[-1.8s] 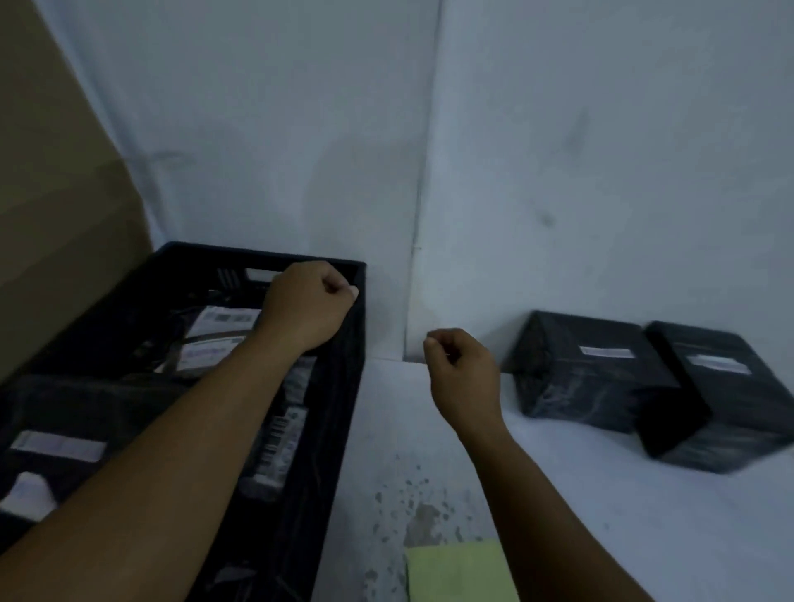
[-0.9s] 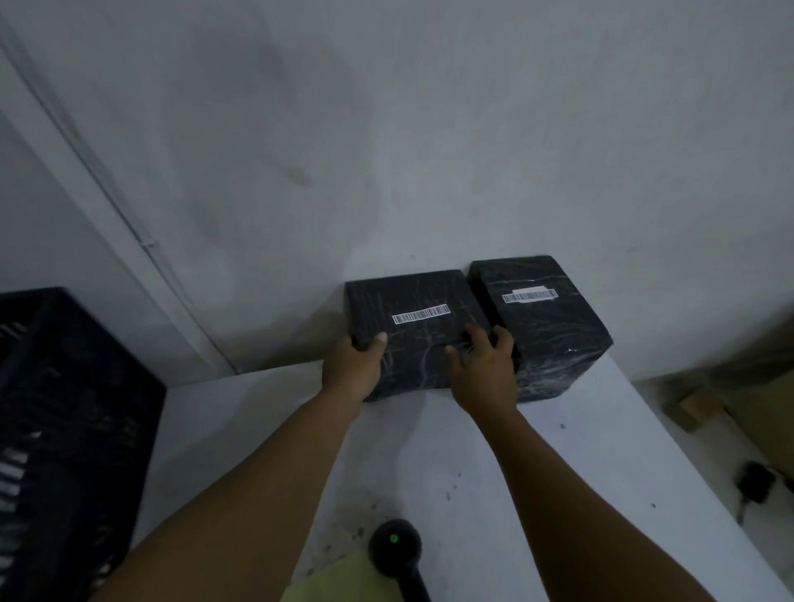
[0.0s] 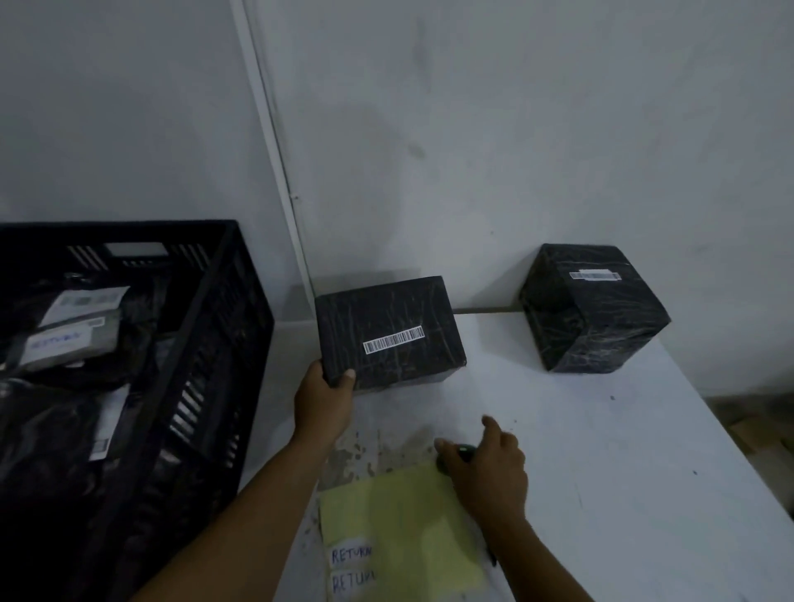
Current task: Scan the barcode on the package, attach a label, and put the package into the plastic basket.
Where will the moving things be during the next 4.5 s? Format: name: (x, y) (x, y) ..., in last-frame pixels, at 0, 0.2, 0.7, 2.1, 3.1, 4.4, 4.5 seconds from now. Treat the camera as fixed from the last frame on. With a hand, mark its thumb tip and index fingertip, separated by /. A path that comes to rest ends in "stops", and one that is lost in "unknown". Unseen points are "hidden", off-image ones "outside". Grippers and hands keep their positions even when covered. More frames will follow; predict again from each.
wide black wrapped box: (390, 334) (393, 338) (395, 348) (383, 348) stops
black barcode scanner: (462, 464) (467, 476) (458, 458) (501, 477) (496, 486) stops
left hand: (349, 367)/(340, 361) (352, 377)/(338, 365) (354, 394)/(334, 378) (340, 368)/(330, 367) (335, 549)/(332, 520) (343, 567)/(335, 510) (343, 567)/(336, 510)
right hand: (439, 441)/(487, 418) (451, 486)/(475, 485) (431, 481)/(457, 504) (493, 487)/(508, 489) (371, 533)/(367, 517) (363, 537)/(366, 540) (366, 540)/(368, 545)

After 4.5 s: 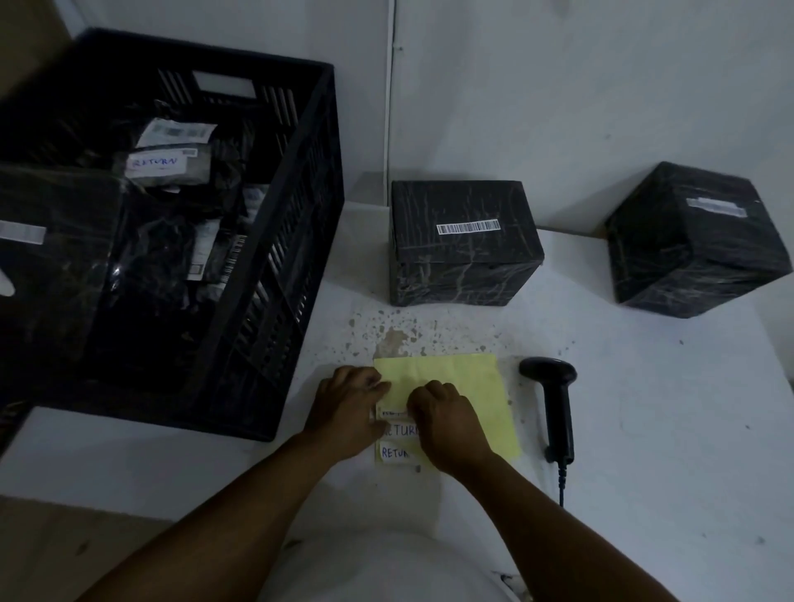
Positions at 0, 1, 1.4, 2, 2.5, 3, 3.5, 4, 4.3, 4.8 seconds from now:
wide black wrapped box: (464, 241) (464, 241) (464, 241) (464, 241) (464, 241) (464, 241) (456, 240) (465, 237) (477, 130) outside
white RETURN label: (395, 412) (446, 335) (465, 227) (453, 212) (457, 213) (458, 215) (452, 216) (457, 207) (465, 87) outside
left hand: (392, 424)/(389, 379) (391, 373)/(385, 363) (421, 234)/(420, 223) (438, 215)/(449, 208) (442, 218)/(443, 204) (441, 212)/(438, 199) (433, 211)/(404, 191) (424, 225)/(413, 220) (406, 121)/(398, 101) outside
right hand: (416, 407)/(416, 412) (461, 345)/(467, 347) (485, 224)/(483, 224) (458, 198)/(470, 170) (476, 194)/(501, 189) (473, 213)/(508, 196) (482, 220)/(532, 210) (516, 233)/(529, 238) (546, 140)/(566, 128) outside

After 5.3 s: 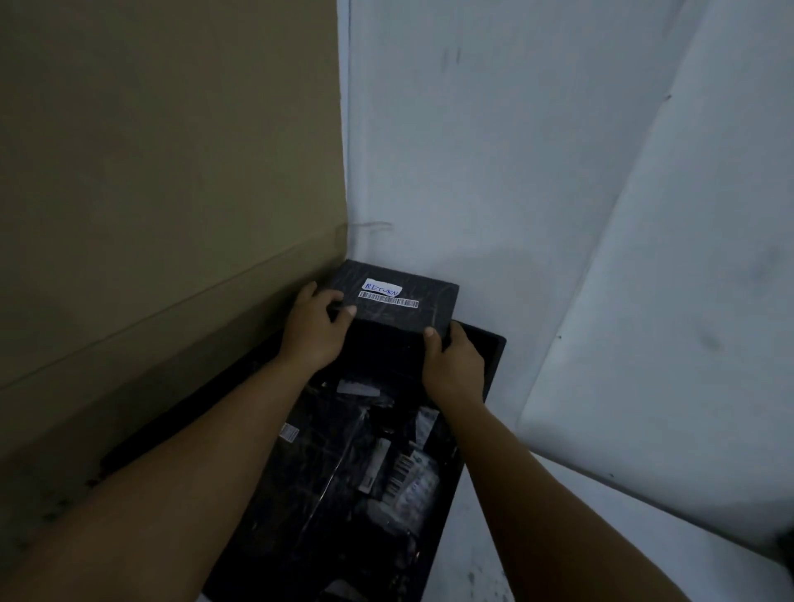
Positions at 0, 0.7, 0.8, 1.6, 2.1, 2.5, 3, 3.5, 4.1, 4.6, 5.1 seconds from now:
tall black wrapped box: outside outside outside outside outside outside (622, 539) (612, 540) (619, 545) (621, 547) (629, 557)
left hand: (351, 310)/(343, 301) (465, 337)/(462, 320) (523, 368)/(520, 353) outside outside (777, 574)/(764, 559) (592, 541)/(583, 525) (584, 553)/(575, 540) (588, 589)/(578, 561) outside/(577, 580) outside/(587, 595)
right hand: (431, 327)/(435, 326) (543, 386)/(544, 373) (599, 430)/(600, 416) outside outside outside (698, 583)/(688, 568) outside outside outside outside

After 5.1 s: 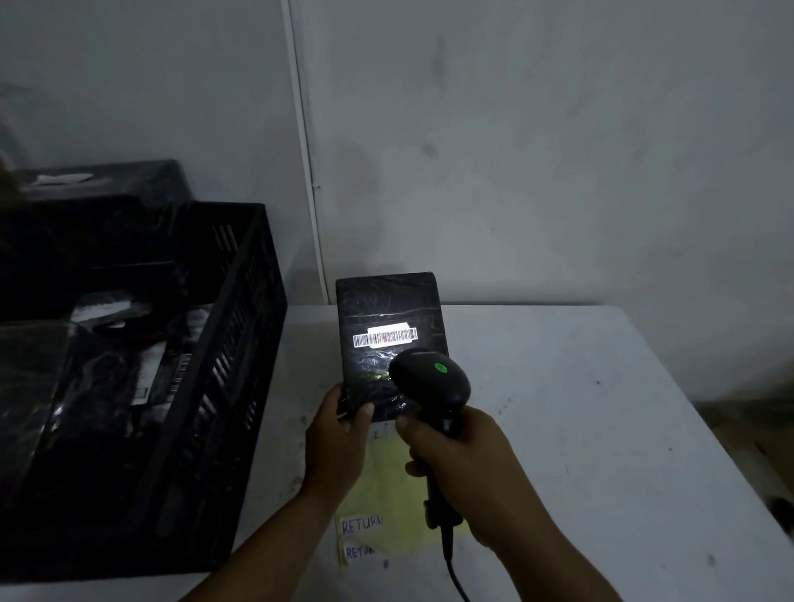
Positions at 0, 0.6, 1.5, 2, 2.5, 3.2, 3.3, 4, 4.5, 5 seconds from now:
tall black wrapped box: (392, 341) (392, 348) (392, 354) (394, 359) (394, 362) (393, 359) (393, 352) (387, 338) stops
black barcode scanner: (435, 410) (442, 419) (455, 442) (472, 470) (486, 487) (508, 495) (511, 468) (515, 443) (501, 442) (473, 456)
left hand: (369, 406)/(361, 382) (368, 412)/(355, 387) (370, 422)/(356, 394) (371, 430)/(357, 401) (372, 433)/(355, 404) (371, 427)/(356, 401) (370, 416)/(354, 392) (362, 357)/(351, 348) (335, 418)/(319, 402) (353, 514)/(355, 490)
right hand: (402, 416)/(402, 422) (402, 424)/(402, 424) (406, 434)/(410, 439) (412, 453)/(418, 464) (417, 456)/(421, 467) (435, 453)/(443, 461) (452, 446)/(464, 453) (496, 455)/(501, 460) (471, 455)/(503, 434) (366, 546)/(375, 530)

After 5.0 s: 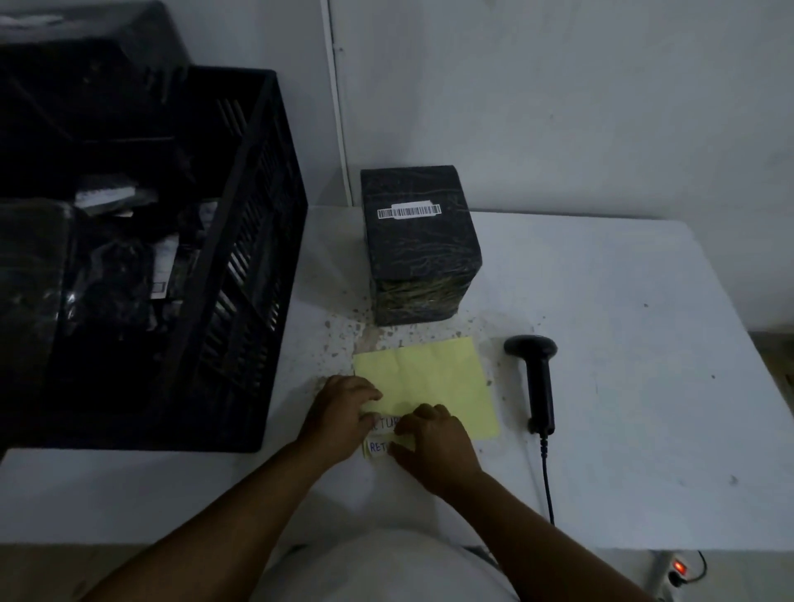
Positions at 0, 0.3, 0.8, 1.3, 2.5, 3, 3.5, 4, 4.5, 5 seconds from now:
tall black wrapped box: (419, 242) (419, 242) (419, 242) (419, 242) (416, 238) (417, 224) outside outside outside outside
white RETURN label: (378, 446) (382, 445) (404, 408) (431, 225) (415, 232) (414, 217) outside outside outside outside
left hand: (377, 415)/(379, 393) (379, 419)/(378, 393) (377, 415)/(375, 392) (370, 255)/(373, 254) (400, 237)/(367, 203) (392, 221)/(382, 209) outside outside outside outside
right hand: (389, 444)/(398, 430) (395, 440)/(403, 447) (420, 414)/(427, 415) (450, 232)/(445, 232) (432, 209)/(461, 210) (458, 200)/(467, 208) outside outside outside/(21, 3) outside

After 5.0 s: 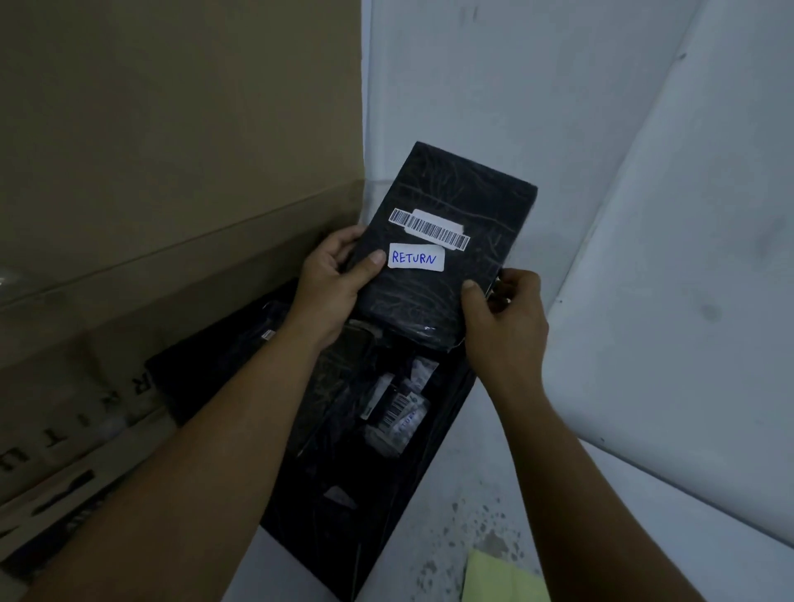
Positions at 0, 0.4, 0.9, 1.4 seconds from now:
tall black wrapped box: (443, 246) (428, 292) (438, 298) (446, 311)
white RETURN label: (417, 257) (397, 326) (404, 336) (409, 340)
left hand: (383, 252)/(372, 228) (372, 317)/(364, 280) (381, 325)/(376, 287) (388, 317)/(382, 288)
right hand: (469, 279)/(490, 277) (443, 345)/(484, 299) (449, 360)/(493, 319) (473, 354)/(550, 326)

